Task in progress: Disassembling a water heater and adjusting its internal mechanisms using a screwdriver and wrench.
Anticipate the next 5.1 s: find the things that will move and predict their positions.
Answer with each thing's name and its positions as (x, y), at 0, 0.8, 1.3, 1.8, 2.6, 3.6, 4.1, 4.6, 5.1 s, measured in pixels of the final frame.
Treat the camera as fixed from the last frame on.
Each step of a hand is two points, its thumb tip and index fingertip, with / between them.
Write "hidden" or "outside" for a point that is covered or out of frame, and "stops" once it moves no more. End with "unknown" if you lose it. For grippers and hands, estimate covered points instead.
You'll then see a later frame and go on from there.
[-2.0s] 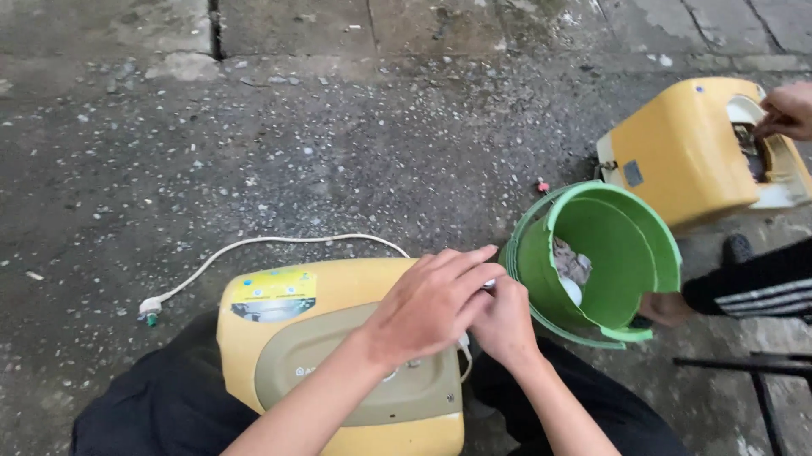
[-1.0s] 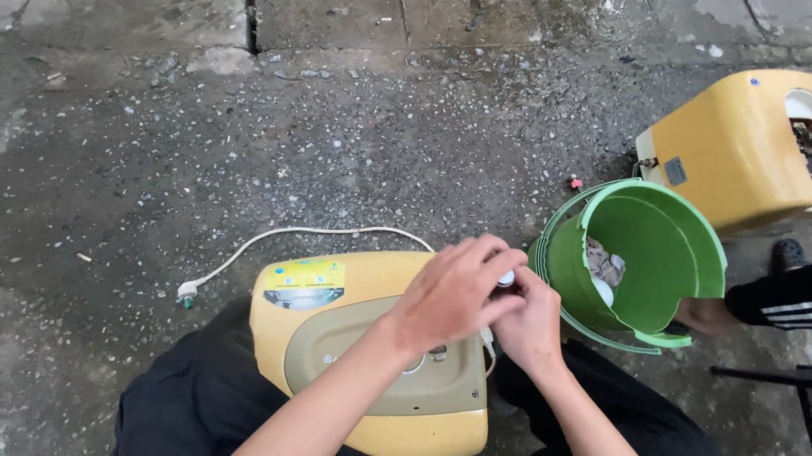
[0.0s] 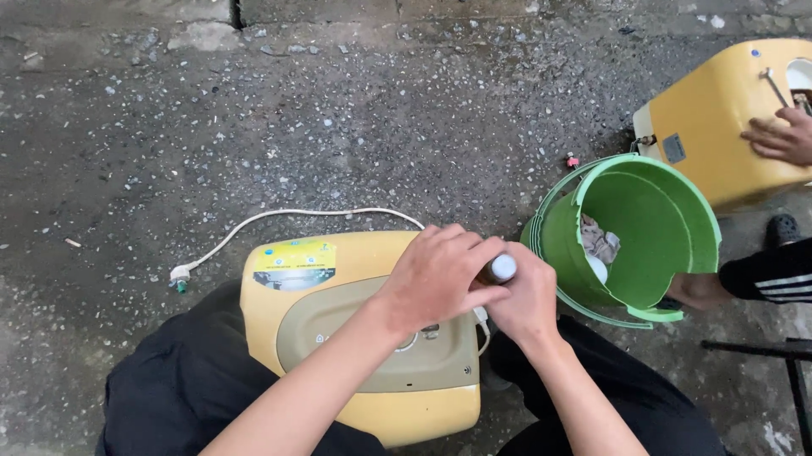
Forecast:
black and orange screwdriver handle: (499, 270) (356, 220) (349, 229) (341, 220) (353, 225) (372, 195) (359, 197) stops
left hand: (502, 295)/(498, 254) (372, 199)/(363, 208) (360, 198)/(350, 222) (351, 193)/(339, 218) (365, 201)/(349, 223) (377, 207)/(360, 198) (362, 213)/(347, 206) (365, 209)/(346, 201) (366, 208)/(346, 202)
right hand: (466, 278)/(492, 268) (430, 339)/(432, 335) (482, 382)/(475, 377) (468, 368)/(468, 371) (473, 365)/(482, 361) (456, 281)/(452, 266) (462, 278)/(457, 266) (452, 284)/(458, 270) (463, 276)/(469, 265)

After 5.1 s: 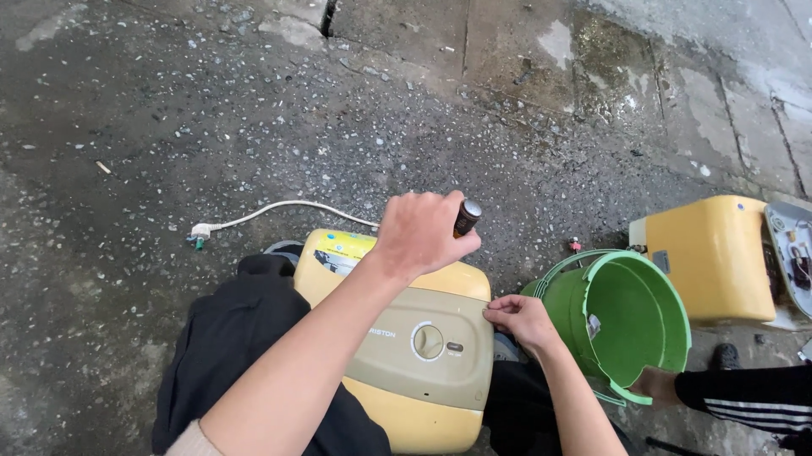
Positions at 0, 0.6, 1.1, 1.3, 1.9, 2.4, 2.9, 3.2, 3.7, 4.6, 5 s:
black and orange screwdriver handle: (466, 219) (468, 242) (491, 262) (490, 245) (432, 184) (468, 215) (477, 231) (480, 231) (501, 240) (505, 299) (499, 292)
reversible metal screwdriver shaft: hidden (476, 298) (512, 327) (506, 304) (529, 281) (561, 262) (578, 266) (579, 264) (588, 262) (563, 250) (536, 250)
left hand: (471, 231)/(449, 221) (486, 233)/(466, 239) (510, 244)/(498, 259) (503, 223)/(492, 243) (422, 153)/(427, 172) (471, 187)/(458, 205) (483, 215)/(459, 212) (483, 215)/(461, 211) (506, 241)/(492, 228) (515, 286)/(517, 306) (508, 284)/(506, 303)
right hand: (483, 315)/(489, 308) (478, 312)/(491, 305) (506, 302)/(484, 312) (501, 293)/(492, 319) (533, 296)/(548, 318) (552, 278)/(529, 283) (577, 259)/(565, 259) (578, 256)/(565, 256) (577, 253)/(566, 255) (583, 239)/(558, 228) (536, 245)/(520, 241)

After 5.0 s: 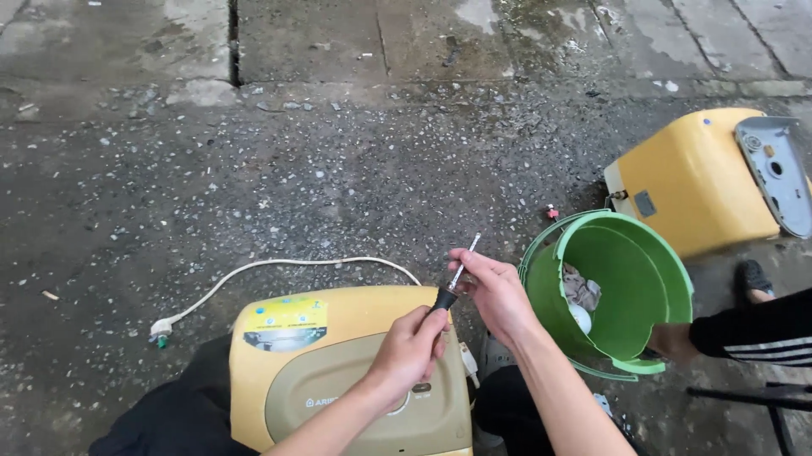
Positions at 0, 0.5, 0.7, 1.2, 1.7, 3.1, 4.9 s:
black and orange screwdriver handle: (434, 323) (438, 322) (439, 322) outside outside outside hidden
reversible metal screwdriver shaft: (464, 262) (470, 261) (470, 264) (448, 395) (456, 450) outside hidden
left hand: (442, 311)/(444, 333) (447, 314)/(446, 337) (447, 315)/(444, 338) (436, 428)/outside outside outside unknown
right hand: (464, 256)/(449, 256) (464, 259)/(475, 235) (464, 260)/(476, 237) (461, 386)/(455, 360) (456, 424)/(463, 400) (459, 411)/(468, 392) (465, 370)/(457, 381)

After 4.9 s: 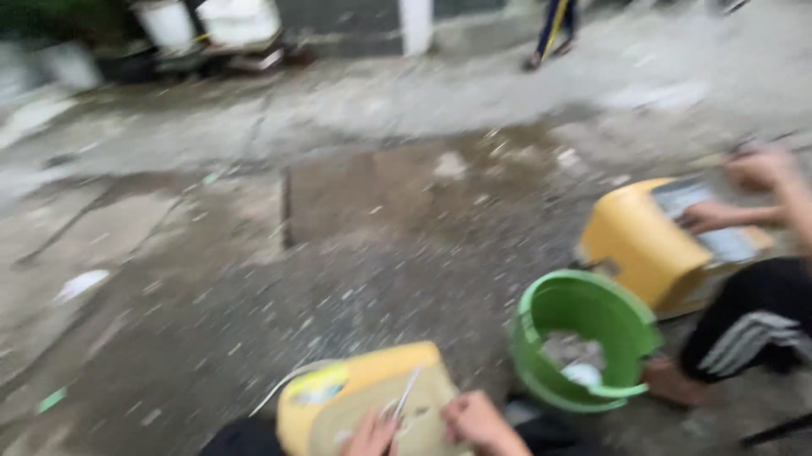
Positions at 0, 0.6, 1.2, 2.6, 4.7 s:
black and orange screwdriver handle: hidden (394, 327) (414, 319) (412, 318) hidden
right hand: (446, 413)/(442, 424) (455, 385)/(448, 387) (432, 375)/(436, 374) (432, 378)/(435, 379) unknown

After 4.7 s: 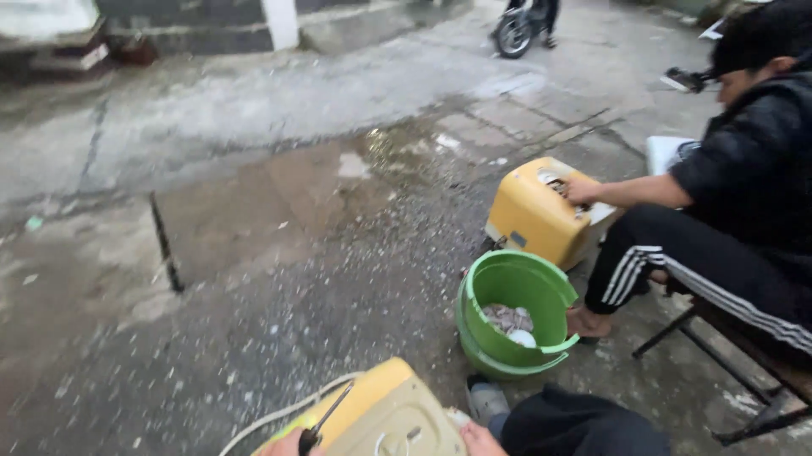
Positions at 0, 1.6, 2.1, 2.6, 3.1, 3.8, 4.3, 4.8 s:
black and orange screwdriver handle: hidden hidden (425, 397) (405, 393) (383, 388) (387, 386) (393, 394) (374, 389)
reversible metal screwdriver shaft: hidden hidden hidden (456, 315) (442, 344) (440, 342) (438, 352) (423, 365)

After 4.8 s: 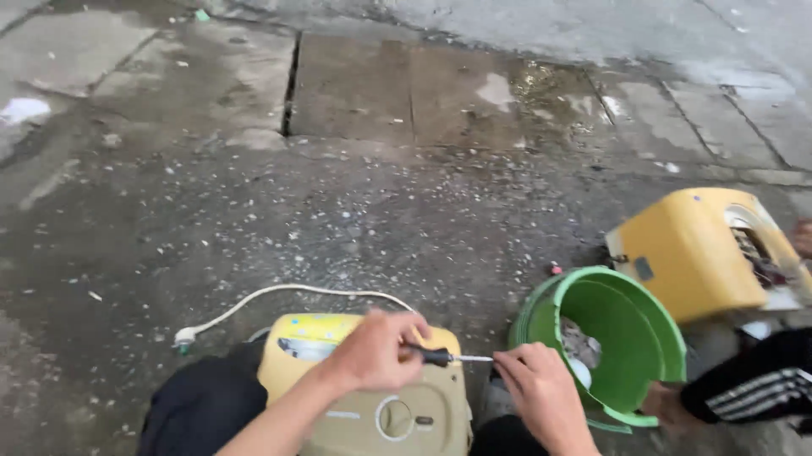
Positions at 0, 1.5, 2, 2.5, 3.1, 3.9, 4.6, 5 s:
black and orange screwdriver handle: (416, 353) (494, 344) (503, 365) (491, 356) (500, 361) (486, 360) (490, 356) (490, 353)
left hand: (418, 361)/(430, 347) (505, 357)/(492, 332) (512, 377)/(507, 348) (502, 366)/(505, 335) (512, 369)/(512, 348) (508, 375)/(497, 346) (502, 378)/(494, 345) (507, 375)/(491, 341)
right hand: (499, 370)/(495, 357) (494, 368)/(498, 366) (493, 380)/(491, 371) (486, 374)/(489, 368) (479, 378)/(477, 306) (477, 388)/(490, 309) (484, 378)/(488, 299) (476, 379)/(496, 298)

